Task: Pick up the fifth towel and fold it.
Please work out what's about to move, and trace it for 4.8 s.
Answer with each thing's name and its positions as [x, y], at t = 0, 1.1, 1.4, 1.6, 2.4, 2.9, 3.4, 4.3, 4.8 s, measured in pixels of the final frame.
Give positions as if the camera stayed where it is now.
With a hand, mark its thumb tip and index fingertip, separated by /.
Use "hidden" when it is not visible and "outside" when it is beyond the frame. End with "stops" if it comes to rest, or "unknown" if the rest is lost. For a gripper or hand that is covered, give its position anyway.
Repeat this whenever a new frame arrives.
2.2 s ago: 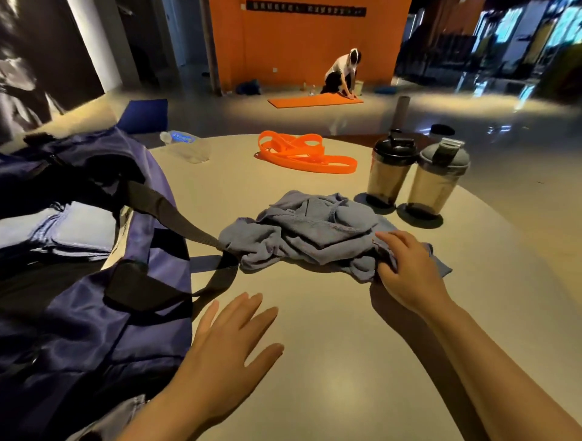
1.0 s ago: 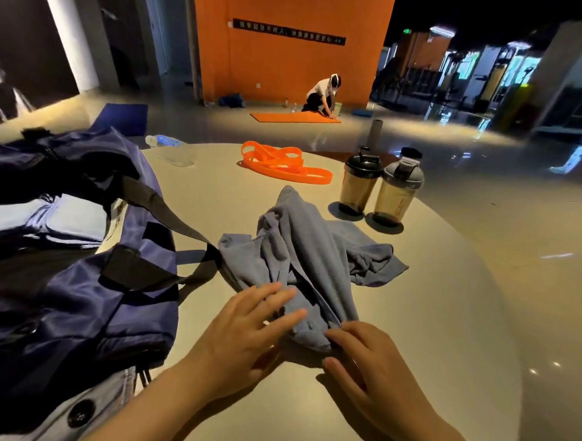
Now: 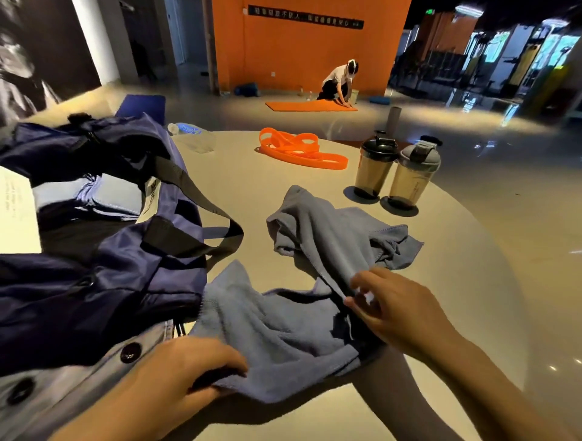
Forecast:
grey-blue yoga towel: [305, 314] [327, 326] [328, 317] [338, 312] [389, 283] [357, 102] outside [354, 126] [342, 257]
left hand: [242, 389]/[256, 367] [305, 260]/[315, 247] [309, 239]/[331, 209] [338, 231]/[330, 220] [316, 144]/[316, 141] outside unknown
right hand: [333, 298]/[342, 290] [351, 297]/[350, 290] [336, 286]/[334, 288] [407, 278]/[397, 276] [531, 186]/[543, 175] outside unknown

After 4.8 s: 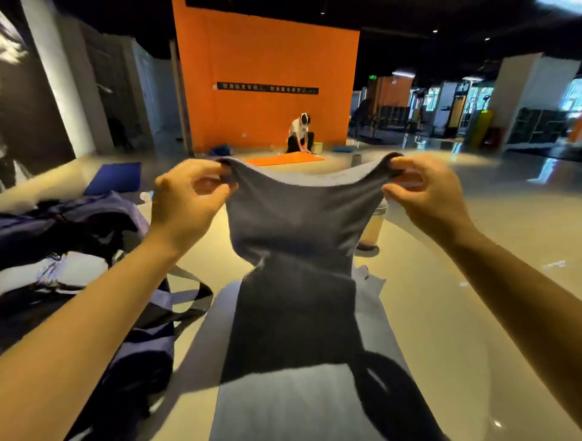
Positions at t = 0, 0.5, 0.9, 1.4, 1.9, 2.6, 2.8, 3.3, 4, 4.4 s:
grey-blue yoga towel: [300, 309] [312, 370] [315, 373] [311, 359] [309, 355] [292, 192] [282, 187] [297, 234] [314, 366] [310, 406]
left hand: [235, 184]/[228, 166] outside outside outside [225, 427]/[239, 424] [150, 94]/[153, 80] [119, 33]/[120, 2] [121, 67]/[124, 59] [195, 222]/[194, 222] [209, 343]/[210, 340]
right hand: [382, 186]/[388, 162] [415, 413]/[412, 415] outside/[440, 436] [429, 426]/[423, 430] [422, 388]/[416, 378] [404, 77]/[407, 63] [410, 17]/outside [461, 73]/[443, 65] [411, 215]/[410, 215] [408, 327]/[406, 319]

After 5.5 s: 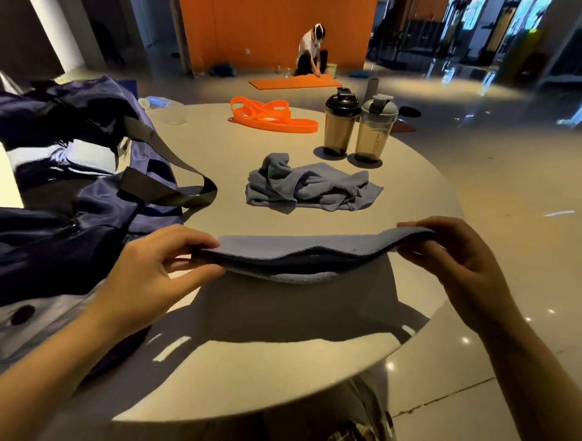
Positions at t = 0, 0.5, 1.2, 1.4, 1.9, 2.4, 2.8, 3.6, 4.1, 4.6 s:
grey-blue yoga towel: [309, 255] [313, 310] [279, 292] [267, 284] [308, 283] [317, 275] [313, 275] [355, 300] [304, 309] [253, 290]
left hand: [225, 265]/[226, 247] [208, 256]/[213, 240] [226, 314]/[220, 262] [205, 294]/[202, 230] [318, 262]/[326, 223] [320, 318]/[328, 267] [314, 341]/[326, 290] [294, 212]/[293, 211] [288, 277]/[267, 233] [249, 277]/[226, 214]
right hand: [418, 239]/[412, 225] [394, 207]/[394, 213] [278, 294]/[273, 257] [247, 292]/[248, 259] [331, 272]/[336, 235] [356, 268]/[356, 236] [371, 314]/[354, 286] [379, 191]/[356, 207] [310, 244]/[318, 228] [259, 307]/[254, 269]

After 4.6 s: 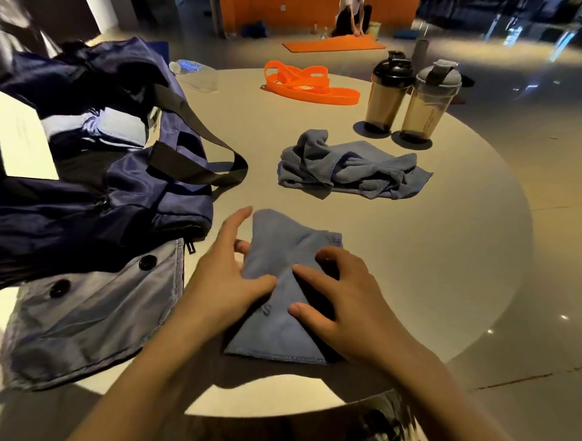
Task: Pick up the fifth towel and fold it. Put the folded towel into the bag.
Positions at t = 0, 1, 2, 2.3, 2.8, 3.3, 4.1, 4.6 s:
grey-blue yoga towel: [284, 286] [331, 286] [159, 163] [177, 171] [126, 164] [59, 161] [78, 189] [92, 175]
navy duffel bag: [100, 168] [100, 168] [111, 200] [104, 188] [113, 197] [96, 193] [55, 181] [11, 182]
left hand: [280, 272]/[259, 202] [351, 308]/[334, 225] [43, 114]/[37, 95] [31, 101]/[17, 70] outside outside outside outside
right hand: [290, 307]/[286, 262] [343, 263]/[328, 227] [101, 130]/[84, 96] [121, 135]/[99, 98] [38, 110]/[64, 90] outside/[21, 131] outside/[54, 138] [34, 166]/[48, 150]

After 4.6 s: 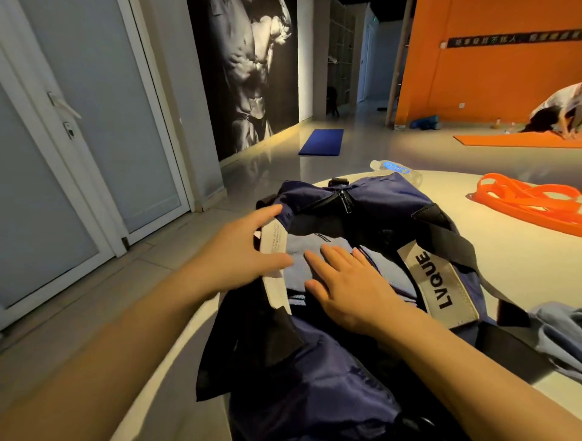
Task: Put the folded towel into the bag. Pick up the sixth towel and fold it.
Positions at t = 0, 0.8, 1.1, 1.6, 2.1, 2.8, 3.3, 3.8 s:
grey-blue yoga towel: [307, 264] [329, 206] stops
grey-blue yoga towel: [559, 335] [559, 335] [559, 335] outside outside outside [561, 361] outside
navy duffel bag: [332, 332] [345, 302] [338, 251] [385, 263] stops
left hand: [294, 257]/[286, 197] [308, 247]/[290, 210] [319, 234]/[313, 213] [469, 323]/[461, 324] outside outside outside outside
right hand: [310, 279]/[304, 251] [402, 337]/[395, 288] [358, 265]/[366, 242] [546, 349]/[563, 308] outside outside outside unknown

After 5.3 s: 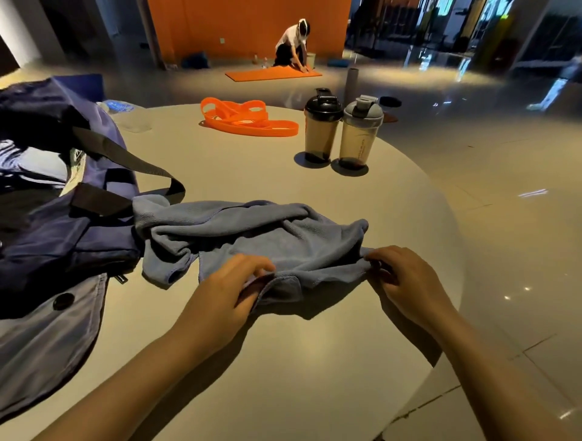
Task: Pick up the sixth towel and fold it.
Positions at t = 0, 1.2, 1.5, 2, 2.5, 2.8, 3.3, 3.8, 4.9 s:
grey-blue yoga towel: [268, 247] [213, 136] outside hidden hidden [248, 4] [267, 218] [273, 299] [272, 296]
left hand: [268, 282]/[278, 273] outside outside unknown
right hand: [371, 272]/[364, 257] outside outside unknown

